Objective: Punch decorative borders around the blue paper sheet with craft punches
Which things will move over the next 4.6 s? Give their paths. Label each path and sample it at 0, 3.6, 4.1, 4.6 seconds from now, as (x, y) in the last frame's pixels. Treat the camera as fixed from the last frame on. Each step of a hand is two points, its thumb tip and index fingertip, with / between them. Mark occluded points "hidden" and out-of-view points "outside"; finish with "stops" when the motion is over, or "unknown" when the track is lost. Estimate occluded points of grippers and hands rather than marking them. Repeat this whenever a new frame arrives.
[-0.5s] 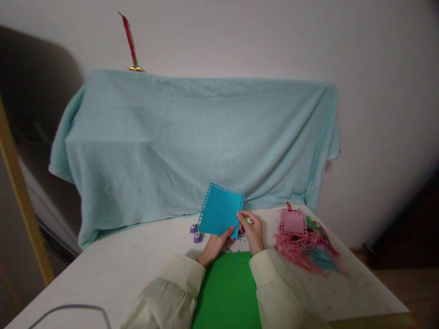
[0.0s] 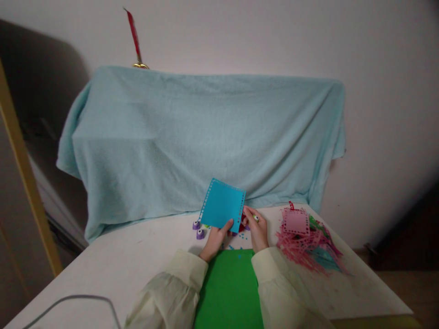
green craft punch: (256, 218) (243, 214) (242, 213) (239, 214)

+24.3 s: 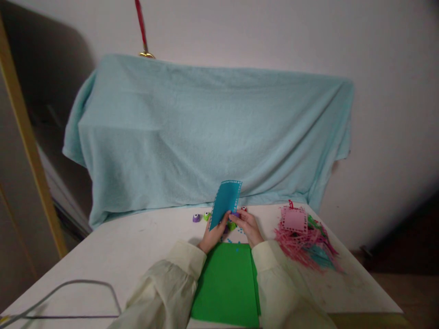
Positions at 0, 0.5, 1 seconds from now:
purple craft punch: (235, 216) (239, 210) (245, 210)
left hand: (231, 221)/(231, 216) (224, 211)/(224, 207) (225, 212)/(224, 208)
right hand: (231, 217)/(231, 213) (243, 207)/(239, 208) (252, 203)/(240, 211)

